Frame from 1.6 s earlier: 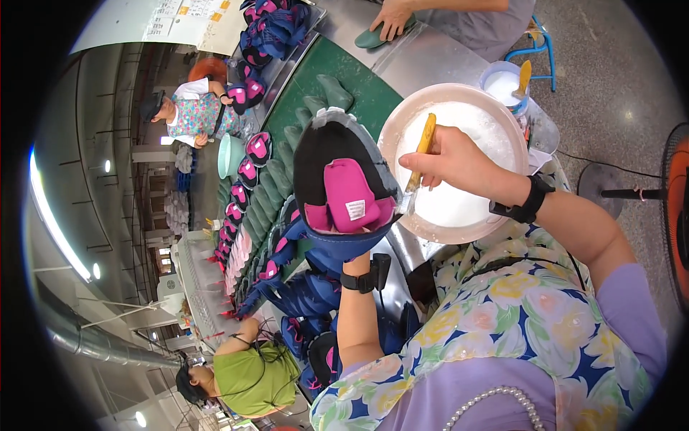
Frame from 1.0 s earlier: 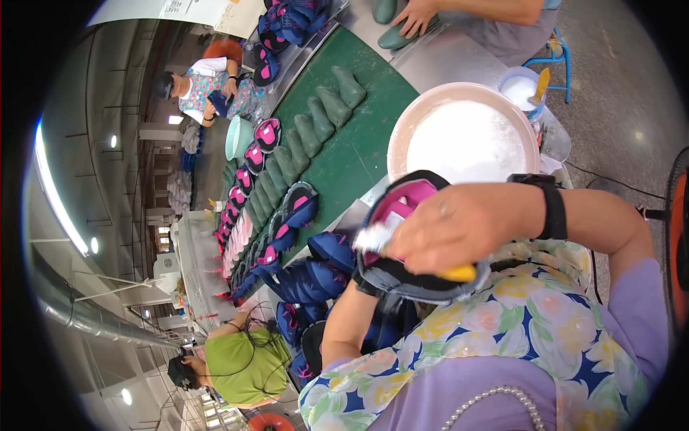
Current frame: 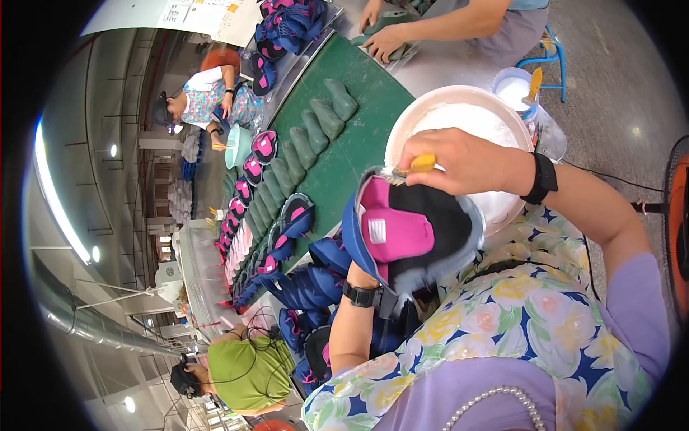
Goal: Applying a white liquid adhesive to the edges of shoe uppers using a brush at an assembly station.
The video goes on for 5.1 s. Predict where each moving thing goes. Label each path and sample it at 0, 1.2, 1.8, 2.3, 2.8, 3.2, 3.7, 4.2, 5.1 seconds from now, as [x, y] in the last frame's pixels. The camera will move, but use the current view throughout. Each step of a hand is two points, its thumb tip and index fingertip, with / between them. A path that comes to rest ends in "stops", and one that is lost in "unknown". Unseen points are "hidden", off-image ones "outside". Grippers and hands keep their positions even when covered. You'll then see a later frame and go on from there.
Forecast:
yellow-handled glue brush: [411, 168] [448, 167] [488, 141] [470, 153] [448, 185] [427, 124] [450, 131] [460, 133] [465, 125]
navy and pink shoe upper: hidden [321, 188] [289, 221] stops
navy and pink shoe upper: [331, 253] [331, 253] [331, 253] [329, 284] [320, 248] [385, 211] [376, 171] [383, 191] [419, 213]
right hand: [418, 173]/[422, 161] [447, 175]/[446, 161] [488, 141]/[487, 132] [468, 156]/[470, 148] [452, 199]/[453, 187] [425, 133]/[429, 120] [438, 127]/[451, 124] [454, 142]/[455, 132] [464, 142]/[467, 131]

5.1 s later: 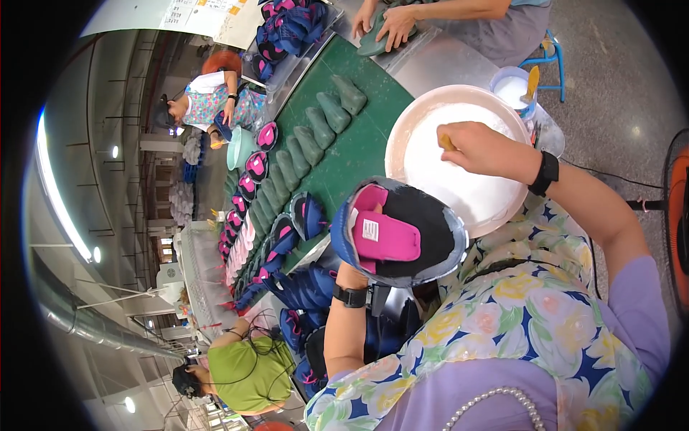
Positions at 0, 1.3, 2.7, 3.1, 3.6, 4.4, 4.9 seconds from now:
yellow-handled glue brush: [447, 143] [449, 161] [506, 139] [483, 146] [459, 165] [444, 133] [439, 151]
navy and pink shoe upper: [398, 232] [359, 188] [305, 203] stops
navy and pink shoe upper: hidden hidden [300, 279] [348, 254] [333, 239] [374, 171] [367, 167]
left hand: [386, 221]/[380, 201] [359, 210]/[338, 195] [316, 284]/[306, 277] [379, 268]/[383, 249] [310, 236]/[308, 220] [344, 183]/[341, 166] [348, 187]/[326, 176]
right hand: [445, 161]/[448, 149] [443, 169]/[448, 163] [504, 134]/[504, 130] [478, 146]/[482, 139] [461, 175]/[460, 163] [430, 132]/[443, 131] [426, 153]/[436, 144]

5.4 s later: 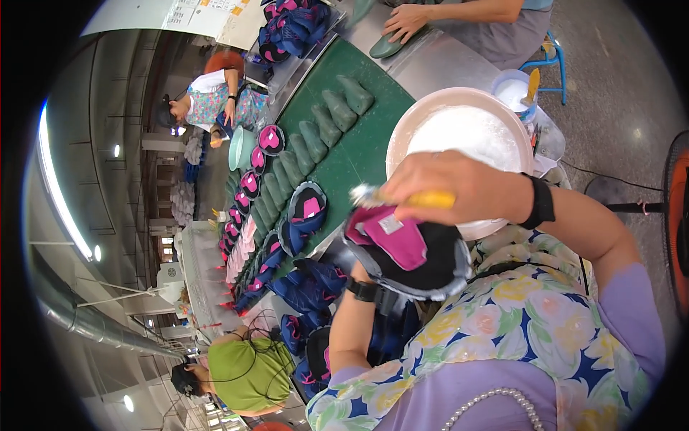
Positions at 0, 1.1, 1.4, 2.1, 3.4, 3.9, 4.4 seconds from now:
yellow-handled glue brush: [404, 197] [431, 148] [450, 156] [513, 145] [455, 174] [435, 112] [461, 126]
navy and pink shoe upper: [407, 246] [410, 221] [368, 208] [342, 182] [323, 190] stops
navy and pink shoe upper: hidden hidden hidden hidden [394, 251] [393, 210] [381, 172]
left hand: [377, 214]/[388, 191] [352, 227]/[361, 201] [330, 222]/[338, 198] [335, 195]/[332, 189] [388, 256]/[385, 232] [356, 206]/[346, 186] [388, 184]/[377, 165]
right hand: [403, 220]/[404, 203] [429, 162]/[435, 147] [444, 169]/[448, 152] [512, 143]/[513, 138] [453, 180]/[456, 167] [436, 121]/[442, 109] [449, 123]/[462, 125]

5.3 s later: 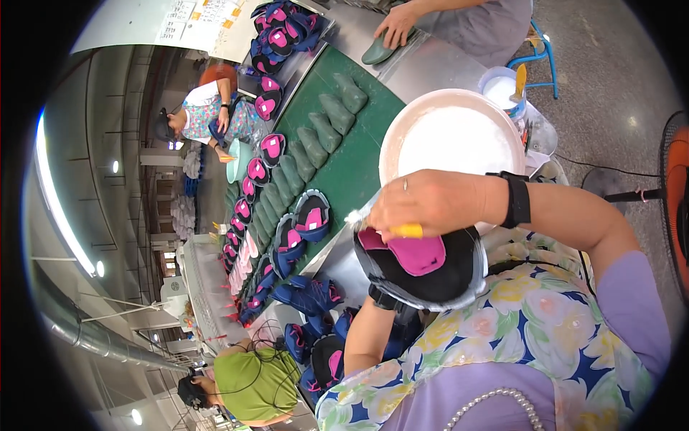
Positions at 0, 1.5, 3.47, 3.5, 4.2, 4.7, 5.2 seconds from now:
yellow-handled glue brush: [388, 224] [486, 145] [454, 153] [446, 160] [397, 107] [438, 122] [436, 152]
navy and pink shoe upper: hidden hidden [295, 276] [288, 283] [373, 201] [367, 177] [358, 185]
right hand: [390, 238]/[386, 228] [484, 147]/[487, 140] [448, 167]/[454, 153] [442, 172]/[447, 157] [395, 115]/[398, 104] [422, 127]/[435, 131] [422, 159]/[432, 152]

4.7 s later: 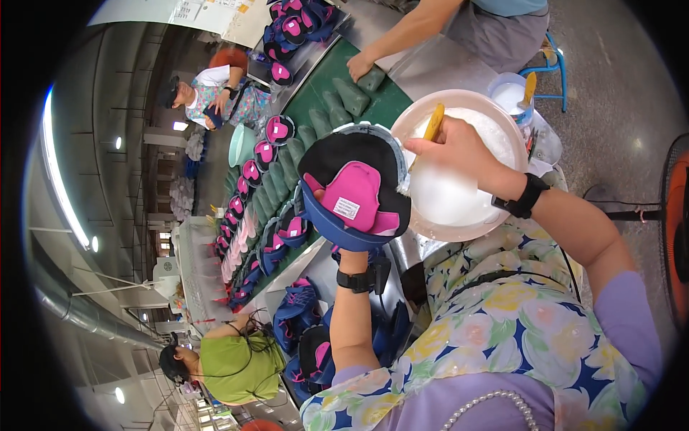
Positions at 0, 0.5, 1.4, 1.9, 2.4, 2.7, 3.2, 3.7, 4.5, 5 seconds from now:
yellow-handled glue brush: [425, 140] [418, 170] [441, 173] [432, 146] [430, 154] [430, 154] [416, 174] [436, 187] [500, 136] [450, 182]
navy and pink shoe upper: [353, 186] [346, 192] [386, 220] [388, 223] [385, 207] [385, 216] [372, 214] [353, 203] [313, 193] [313, 193]
navy and pink shoe upper: [377, 264] [377, 264] [377, 264] [377, 264] [377, 264] [377, 264] [377, 264] [377, 264] [377, 264] [314, 246]
left hand: [346, 188]/[325, 174] [327, 196]/[304, 182] [357, 197]/[375, 185] [340, 202]/[356, 186] [355, 205]/[367, 187] [352, 214]/[360, 195] [347, 217]/[347, 199] [350, 213]/[345, 198] [338, 196]/[331, 193] [318, 250]/[320, 240]
right hand: [408, 145]/[422, 148] [403, 177]/[415, 169] [431, 181]/[443, 168] [432, 162]/[437, 147] [421, 169]/[433, 154] [424, 169]/[433, 156] [412, 188]/[420, 169] [426, 197]/[437, 187] [496, 133]/[501, 130] [449, 193]/[452, 181]

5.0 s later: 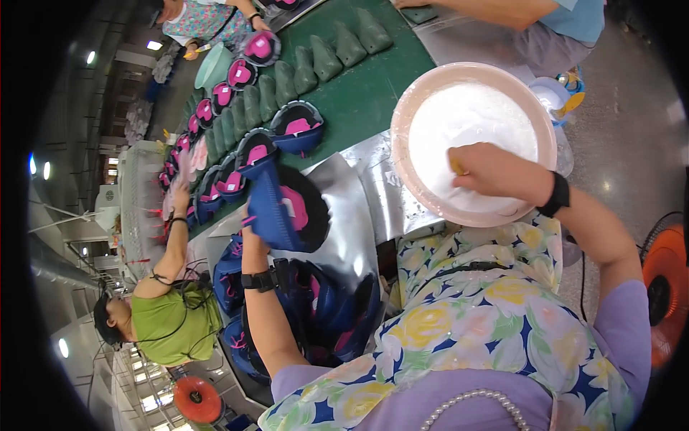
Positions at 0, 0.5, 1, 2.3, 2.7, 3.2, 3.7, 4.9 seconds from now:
yellow-handled glue brush: [459, 167] [474, 87] [476, 125] [493, 111] [491, 107] [487, 140] [536, 134] [522, 123]
navy and pink shoe upper: [287, 208] [359, 162] [354, 131] [439, 184] [435, 175] [382, 132] [302, 114] [323, 94]
navy and pink shoe upper: [230, 264] [230, 264] [230, 264] [230, 264] [230, 264] [230, 264] [230, 264] [297, 217]
left hand: [274, 205]/[278, 193] [321, 146]/[325, 131] [357, 140]/[361, 123] [354, 151]/[369, 131] [348, 160]/[357, 140] [337, 162]/[336, 142] [308, 133]/[294, 124] [285, 219]/[285, 209]
right hand: [454, 179]/[461, 167] [467, 100]/[478, 89] [466, 115]/[470, 125] [485, 123]/[496, 122] [491, 121]/[497, 111] [484, 150]/[491, 142] [542, 132]/[544, 128] [515, 125]/[521, 123]

